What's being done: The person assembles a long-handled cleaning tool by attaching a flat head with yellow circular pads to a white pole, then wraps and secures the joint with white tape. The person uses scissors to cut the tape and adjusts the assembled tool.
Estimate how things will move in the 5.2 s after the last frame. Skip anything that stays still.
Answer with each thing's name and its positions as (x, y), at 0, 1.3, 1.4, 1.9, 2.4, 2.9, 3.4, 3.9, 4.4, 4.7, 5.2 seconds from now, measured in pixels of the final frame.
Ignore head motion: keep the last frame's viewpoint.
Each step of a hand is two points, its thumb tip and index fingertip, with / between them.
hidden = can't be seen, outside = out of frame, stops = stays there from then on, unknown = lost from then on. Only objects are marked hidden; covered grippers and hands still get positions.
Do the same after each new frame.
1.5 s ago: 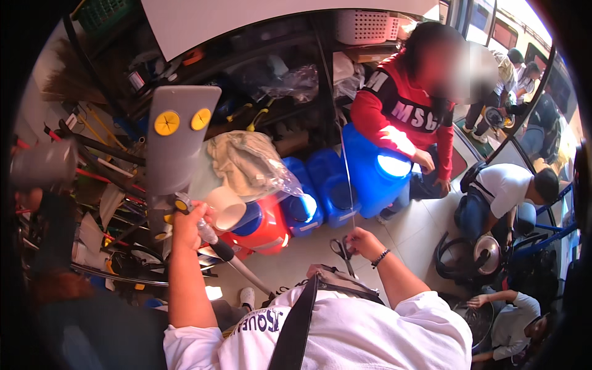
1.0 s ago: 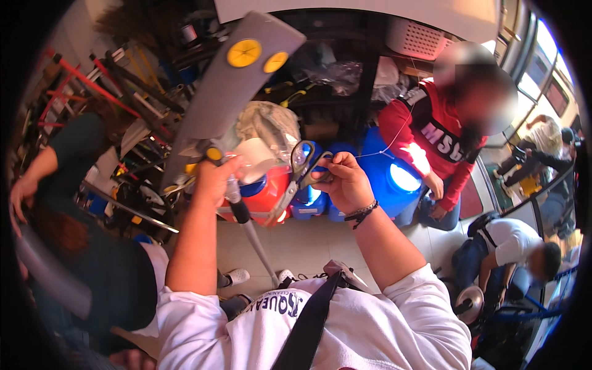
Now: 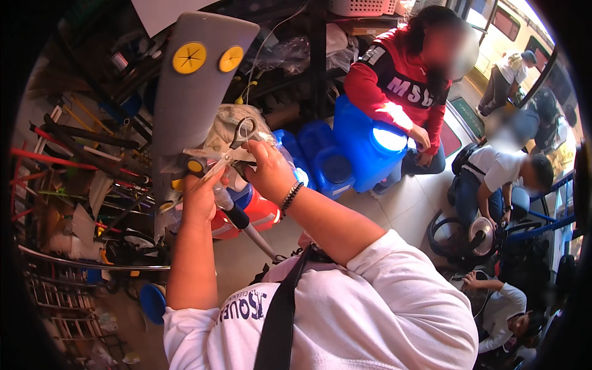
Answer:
flat mop with gray head, yellow pads and telescopic pole: (213, 185) (165, 172) (167, 169) (170, 166) (168, 160) (168, 160) (166, 160) (168, 159) (162, 161) (159, 166) (164, 178)
black-handled scissors: (228, 155) (225, 187) (219, 185) (208, 170) (202, 158) (197, 152) (195, 156) (188, 154) (196, 167) (249, 168) (288, 127)
roll of whitish tape: (236, 176) (177, 139) (179, 138) (185, 135) (187, 140) (188, 139) (187, 141) (189, 140) (197, 153) (186, 155) (185, 161)
left hand: (221, 166)/(220, 161) (166, 152)/(170, 149) (168, 151)/(170, 146) (171, 153)/(174, 144) (170, 155)/(174, 147) (171, 153)/(179, 150) (169, 155)/(177, 153) (170, 154)/(179, 154) (166, 168)/(175, 163) (162, 166)/(164, 164) (168, 175)/(175, 169)
right hand: (248, 169)/(248, 152) (238, 197)/(223, 190) (229, 195)/(218, 191) (216, 182)/(206, 179) (214, 152)/(198, 170) (210, 140)/(195, 165) (204, 148)/(197, 172) (199, 141)/(189, 167) (202, 157)/(197, 185) (254, 174)/(240, 177) (295, 145)/(301, 125)

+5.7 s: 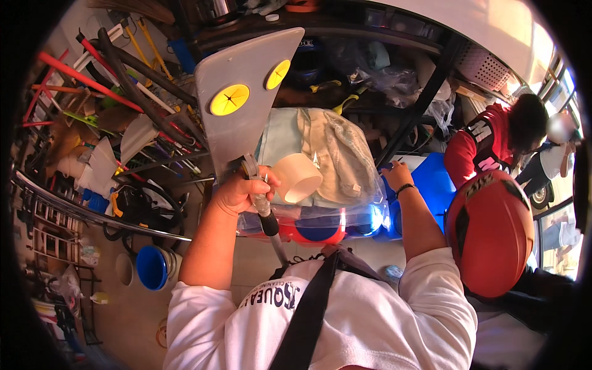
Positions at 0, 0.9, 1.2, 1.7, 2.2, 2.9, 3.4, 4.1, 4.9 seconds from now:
flat mop with gray head, yellow pads and telescopic pole: (256, 187) (224, 207) (185, 238) (136, 363) outside outside outside outside hidden
roll of whitish tape: (296, 178) (302, 167) (290, 157) (228, 201) (147, 302) (215, 369) outside outside outside
left hand: (263, 188)/(275, 185) (235, 205)/(240, 200) (194, 233)/(198, 224) (123, 365)/(129, 359) outside unknown
right hand: (383, 170)/(394, 162) (322, 167)/(294, 154) (309, 157)/(294, 127) (235, 192)/(220, 178) (146, 296)/(136, 292) outside outside outside outside

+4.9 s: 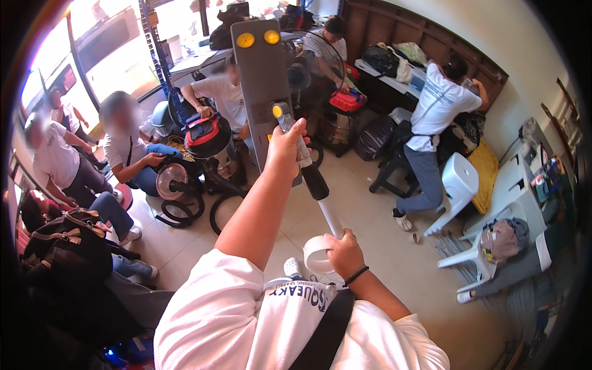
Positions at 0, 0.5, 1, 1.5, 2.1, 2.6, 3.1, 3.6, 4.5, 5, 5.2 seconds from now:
flat mop with gray head, yellow pads and telescopic pole: (298, 148) (260, 112) (225, 136) (243, 216) (345, 284) (409, 309) (394, 313) (450, 245) (432, 235) (451, 221) (456, 220)
roll of whitish tape: (319, 254) (310, 201) (306, 188) (318, 192) (349, 222) (361, 200) (348, 189) (370, 159) (406, 202) (400, 189) (400, 189)
left hand: (301, 118)/(298, 125) (234, 97)/(255, 94) (221, 92)/(223, 101) unknown
right hand: (331, 249)/(328, 237) (313, 193)/(306, 185) (301, 180)/(293, 182) (310, 184)/(307, 182) (344, 220)/(340, 224) (355, 198)/(354, 199) (343, 184)/(339, 186) (362, 159)/(358, 166) (400, 202)/(401, 207) (394, 187)/(395, 191) (391, 184)/(393, 189)

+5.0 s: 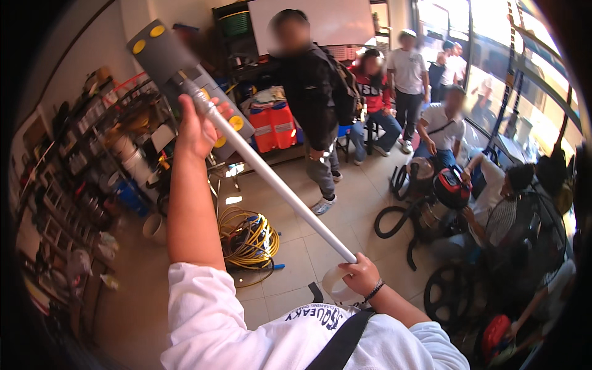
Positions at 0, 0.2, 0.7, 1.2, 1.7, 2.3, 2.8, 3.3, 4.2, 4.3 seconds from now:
flat mop with gray head, yellow pads and telescopic pole: (264, 168) (260, 172) (265, 176) (287, 193) (303, 204) (395, 136) (358, 131) (325, 57) (319, 67) (322, 68)
roll of whitish tape: (342, 284) (342, 282) (340, 281) (343, 280) (347, 281) (374, 231) (361, 251) (351, 201) (364, 176) (362, 176)
left hand: (182, 97)/(217, 100) (171, 84)/(201, 94) (189, 96)/(208, 99) (203, 114)/(220, 110) (214, 101)/(221, 106) outside/(388, 12) outside outside outside/(294, 11) outside/(295, 9)
right hand: (348, 274)/(341, 268) (351, 272)/(344, 265) (347, 272)/(340, 265) (349, 272)/(343, 264) (351, 272)/(346, 265) (383, 214)/(373, 201) (365, 239)/(356, 232) (356, 197)/(351, 186) (364, 165)/(361, 158) (366, 167)/(361, 160)

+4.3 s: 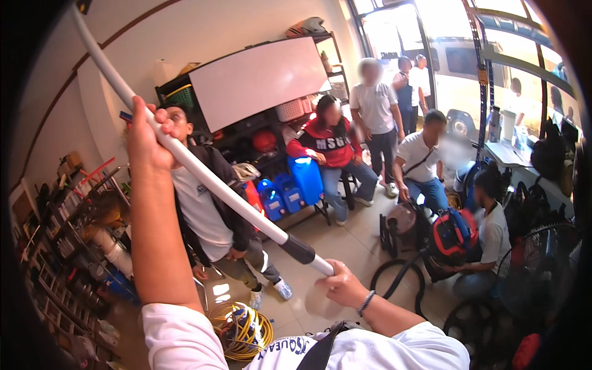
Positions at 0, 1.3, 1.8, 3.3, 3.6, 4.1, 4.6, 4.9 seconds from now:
flat mop with gray head, yellow pads and telescopic pole: (217, 188) (216, 160) (199, 177) (184, 129) (172, 89) (193, 109) (188, 99) (192, 118)
roll of whitish tape: (323, 299) (295, 283) (285, 305) (300, 309) (301, 300) (303, 288) (305, 278) (302, 282)
left hand: (138, 98)/(157, 108) (223, 200)/(231, 182) (239, 226)/(245, 198) (247, 199)/(248, 197) (168, 89)/(198, 75) (240, 157)/(242, 153) (198, 120)/(205, 114) (213, 131)/(203, 120)
right hand: (328, 284)/(319, 280) (290, 269)/(281, 263) (283, 288)/(271, 283) (301, 303)/(294, 298) (323, 304)/(321, 300) (319, 287)/(313, 287) (299, 270)/(299, 271) (302, 273)/(298, 271)

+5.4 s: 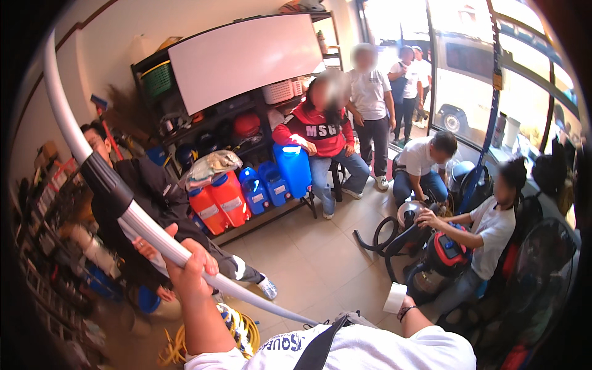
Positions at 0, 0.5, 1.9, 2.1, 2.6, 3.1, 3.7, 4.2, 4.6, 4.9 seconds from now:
flat mop with gray head, yellow pads and telescopic pole: (130, 211) (132, 304) hidden hidden hidden hidden hidden hidden hidden hidden
roll of whitish tape: (396, 298) (348, 339) outside outside hidden hidden hidden hidden hidden hidden
left hand: (197, 251)/(171, 221) (237, 368)/(192, 351) unknown
right hand: (397, 290)/(393, 289) (341, 345)/(327, 337) outside unknown

